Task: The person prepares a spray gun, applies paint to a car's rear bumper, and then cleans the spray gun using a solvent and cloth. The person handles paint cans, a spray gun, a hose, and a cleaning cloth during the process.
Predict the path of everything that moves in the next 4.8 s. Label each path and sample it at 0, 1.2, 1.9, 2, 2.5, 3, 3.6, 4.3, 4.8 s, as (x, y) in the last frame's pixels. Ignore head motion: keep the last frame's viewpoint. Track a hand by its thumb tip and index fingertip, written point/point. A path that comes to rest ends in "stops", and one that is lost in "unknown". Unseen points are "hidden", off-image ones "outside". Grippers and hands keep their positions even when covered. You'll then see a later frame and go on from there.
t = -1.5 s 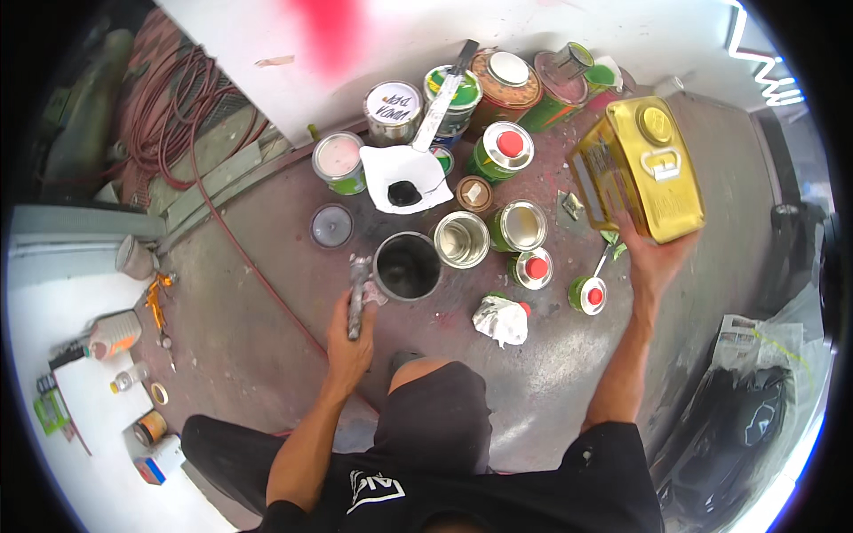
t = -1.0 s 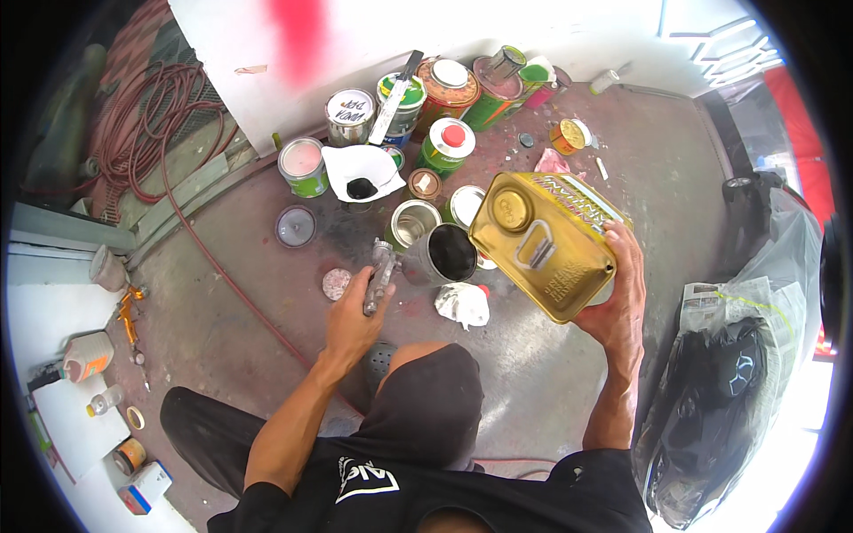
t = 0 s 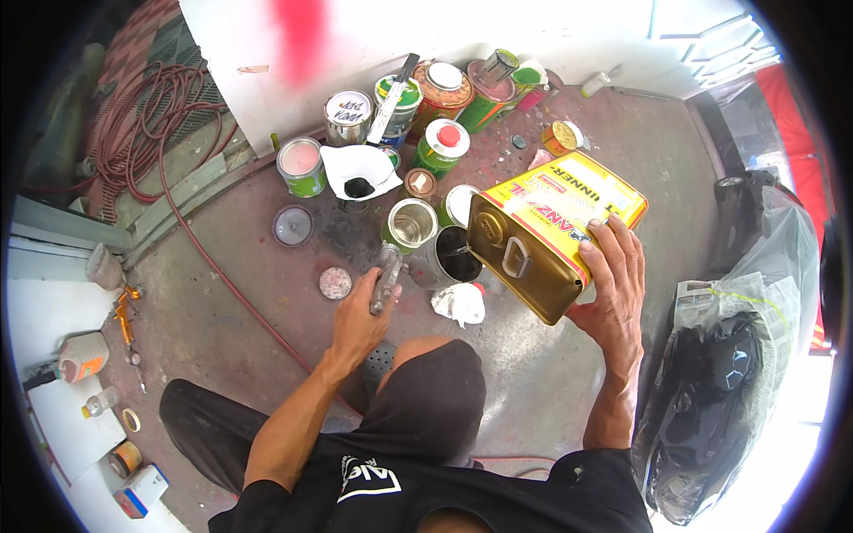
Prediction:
metal spray gun with paint cup: (411, 268) (299, 298) (281, 315) (283, 313) (266, 322) (258, 315) (208, 308) (282, 331) (294, 343)
yellow rectangular thinner can: (554, 232) (503, 148) stops
round paint-speckled cup lid: (335, 282) hidden (341, 267) (334, 241) (211, 318) (282, 301) (158, 283) (288, 310) (305, 325)
long red air hose: (213, 268) (213, 268) (213, 268) (213, 268) (213, 268) (213, 268) (213, 291) (228, 270) (237, 279)
left hand: (396, 290)/(376, 270) (305, 321)/(294, 314) (278, 341)/(267, 334) (284, 341)/(268, 330) (269, 346)/(252, 331) (263, 345)/(245, 320) (217, 343)/(205, 311) (282, 362)/(282, 343) (294, 371)/(293, 354)
right hand: (559, 282)/(582, 242) (497, 172)/(548, 171) (342, 281)/(345, 251) (344, 259)/(350, 220) (279, 327)/(233, 276) (271, 309)/(287, 220) (235, 283)/(216, 258) (290, 327)/(280, 302) (309, 343)/(302, 316)

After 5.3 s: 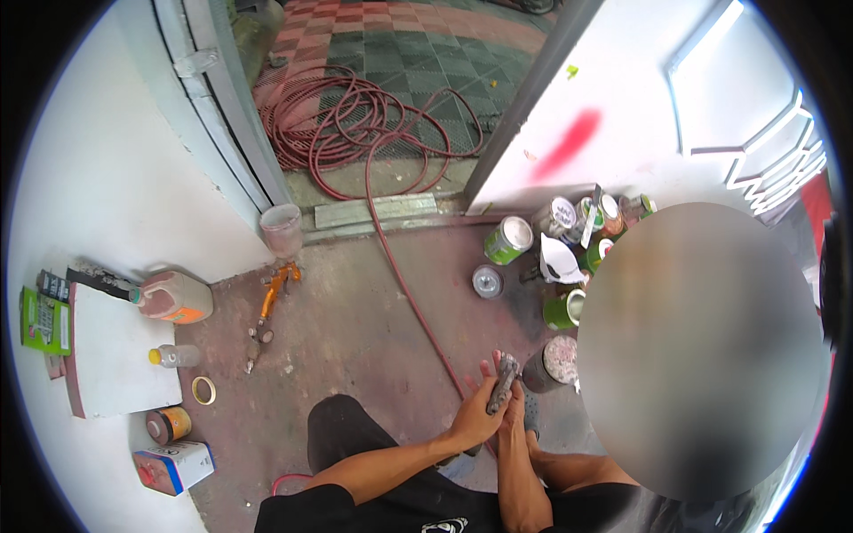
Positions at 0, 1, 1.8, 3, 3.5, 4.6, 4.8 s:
metal spray gun with paint cup: (513, 374) (500, 354) (529, 384) (431, 258) (430, 255) (178, 285) (119, 285)
round paint-speckled cup lid: (562, 360) (536, 347) (550, 387) (484, 239) (479, 238) (162, 208) (88, 215)
long red air hose: (408, 296) (415, 303) (418, 312) (448, 376) (448, 365) (292, 512) (287, 495)
left hand: (507, 393)/(503, 381) (492, 375)/(485, 362) (533, 391)/(527, 390) (443, 280)/(426, 269) (439, 278)/(422, 267) (199, 290)/(186, 296) (130, 283)/(130, 291)
right hand: (517, 373)/(506, 356) (474, 464)/(475, 456) (439, 456)/(443, 449) (476, 498)/(460, 471) (463, 500)/(451, 461) (455, 462)/(452, 449) (456, 457)/(448, 438)

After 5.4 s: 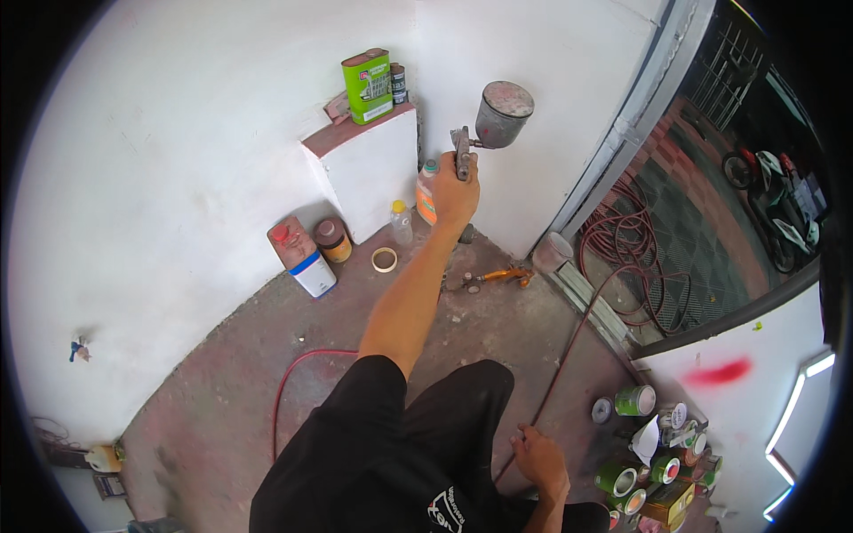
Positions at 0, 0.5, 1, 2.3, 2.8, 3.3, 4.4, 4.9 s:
metal spray gun with paint cup: (467, 143) (461, 135) (458, 131) hidden hidden hidden (448, 135) (410, 111)
round paint-speckled cup lid: (508, 99) (498, 89) (491, 85) hidden hidden hidden (485, 94) (437, 66)
long red air hose: (300, 358) (301, 359) (307, 361) (561, 397) (562, 396) (553, 405) (412, 324) (394, 340)
left hand: (474, 156)/(462, 159) (467, 146)/(456, 155) (465, 145)/(454, 151) (442, 134)/(428, 126) (512, 208)/(501, 185) (491, 195)/(481, 178) (456, 151)/(447, 157) (424, 134)/(420, 136)
right hand: (515, 441)/(522, 429) (518, 438)/(525, 426) (518, 441)/(526, 428) (490, 407)/(496, 397) (512, 440)/(522, 434) (510, 441)/(518, 438) (526, 465)/(541, 454) (520, 462)/(532, 460)

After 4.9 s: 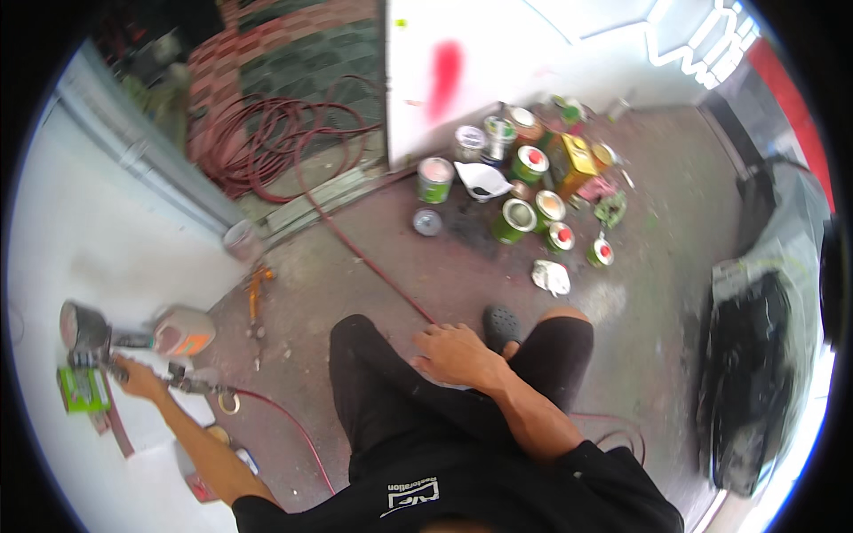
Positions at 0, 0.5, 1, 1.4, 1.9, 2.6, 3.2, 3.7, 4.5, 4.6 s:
metal spray gun with paint cup: (101, 360) (112, 336) (100, 345) (101, 346) (91, 354) (116, 349) (94, 344) (172, 314) (373, 263) (378, 265)
round paint-speckled cup lid: (69, 324) (82, 288) (66, 305) (67, 303) (51, 316) (80, 306) (58, 306) (136, 287) (396, 237) (402, 240)
white cleaning cloth: (550, 277) (550, 277) (550, 277) (550, 277) (550, 277) (550, 277) (550, 277) (550, 277) (527, 250) (521, 245)
long red air hose: (293, 421) (266, 410) (271, 420) (262, 420) (265, 421) (287, 412) (285, 428) (323, 397) (383, 275) (391, 279)
left hand: (118, 353)/(122, 353) (121, 331)/(126, 338) (107, 340)/(115, 345) (106, 342)/(114, 349) (102, 346)/(109, 348) (122, 343)/(127, 346) (102, 343)/(108, 347) (186, 307)/(185, 303) (381, 272)/(373, 276) (386, 276)/(377, 278)
right hand: (416, 364)/(421, 346) (424, 359)/(422, 334) (427, 350)/(427, 328) (426, 358)/(426, 336) (427, 358)/(426, 333) (421, 358)/(420, 334) (417, 362)/(418, 341) (596, 278)/(591, 272) (529, 267)/(532, 265) (520, 265)/(524, 261)

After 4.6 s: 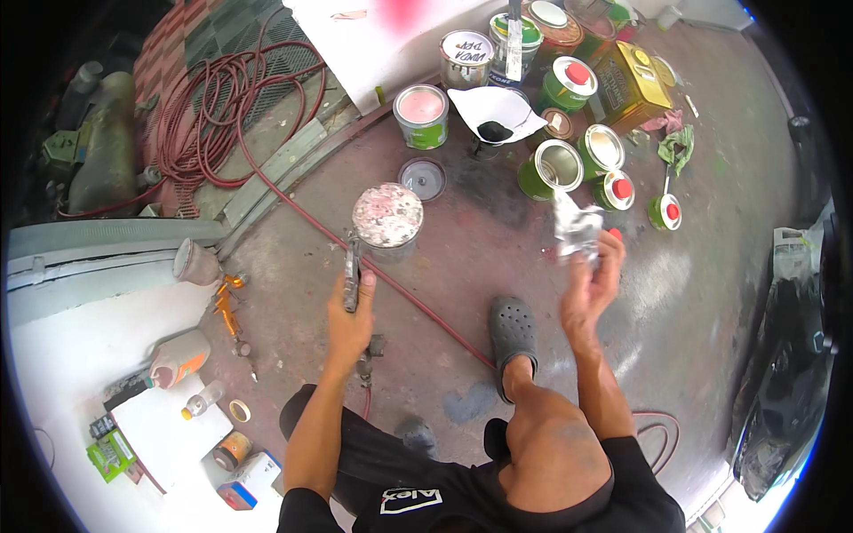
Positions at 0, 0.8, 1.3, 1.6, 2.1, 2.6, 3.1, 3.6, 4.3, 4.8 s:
metal spray gun with paint cup: (359, 255) (404, 260) (391, 255) (387, 264) (395, 262) (443, 295) (441, 291) (441, 290) (426, 297) (423, 305)
round paint-speckled cup lid: (388, 215) (448, 221) (388, 182) (392, 204) (432, 225) (512, 298) (554, 252) (543, 254) stops
white cleaning cloth: (577, 228) (454, 195) (419, 206) (440, 236) (501, 301) (523, 296) (568, 254) (587, 267) (513, 283) (517, 283)
long red air hose: (380, 273) (348, 245) (339, 239) (336, 236) (346, 235) (372, 255) (366, 249) (374, 257) (355, 245) (353, 249)
left hand: (369, 275)/(362, 270) (411, 288)/(403, 272) (411, 279)/(418, 275) (406, 286)/(408, 279) (402, 287)/(397, 276) (430, 321)/(422, 289) (435, 313)/(423, 289) (431, 313)/(426, 295) (409, 325)/(411, 301) (403, 330)/(403, 291)
right hand: (572, 253)/(580, 244) (455, 176)/(421, 181) (430, 223)/(431, 168) (454, 219)/(424, 223) (517, 277)/(499, 271) (504, 327)/(517, 270) (540, 268)/(564, 247) (596, 258)/(586, 247) (490, 348)/(474, 315) (500, 360)/(498, 336)

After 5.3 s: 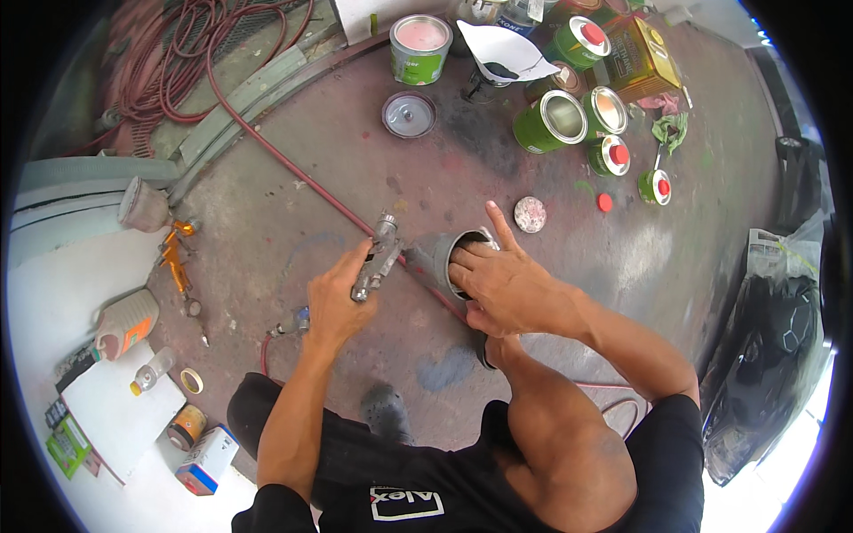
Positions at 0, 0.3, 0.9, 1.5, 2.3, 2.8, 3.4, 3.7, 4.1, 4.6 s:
metal spray gun with paint cup: (389, 255) (378, 243) (386, 258) (379, 257) (371, 244) (376, 264) (364, 253) (369, 254) (340, 241) (274, 216)
white cleaning cloth: (488, 241) (445, 243) (480, 235) (443, 266) (548, 234) (509, 258) (420, 267) (433, 211) (514, 262) (507, 259)
long red air hose: (313, 184) (313, 185) (311, 185) (311, 180) (306, 168) (312, 173) (292, 169) (295, 165) (289, 160) (384, 265)
left hand: (365, 283)/(369, 242) (363, 273)/(359, 235) (358, 293)/(370, 278) (355, 291)/(358, 253) (349, 282)/(353, 242) (355, 287)/(356, 246) (348, 279)/(348, 239) (351, 282)/(349, 238) (329, 275)/(317, 248) (286, 244)/(263, 240)
right hand: (477, 308)/(457, 280) (442, 265)/(439, 233) (501, 267)/(468, 234) (459, 258)/(436, 238) (463, 292)/(460, 262) (449, 331)/(435, 284) (427, 296)/(418, 270) (431, 233)/(438, 220) (524, 225)/(505, 241) (518, 234)/(506, 245)

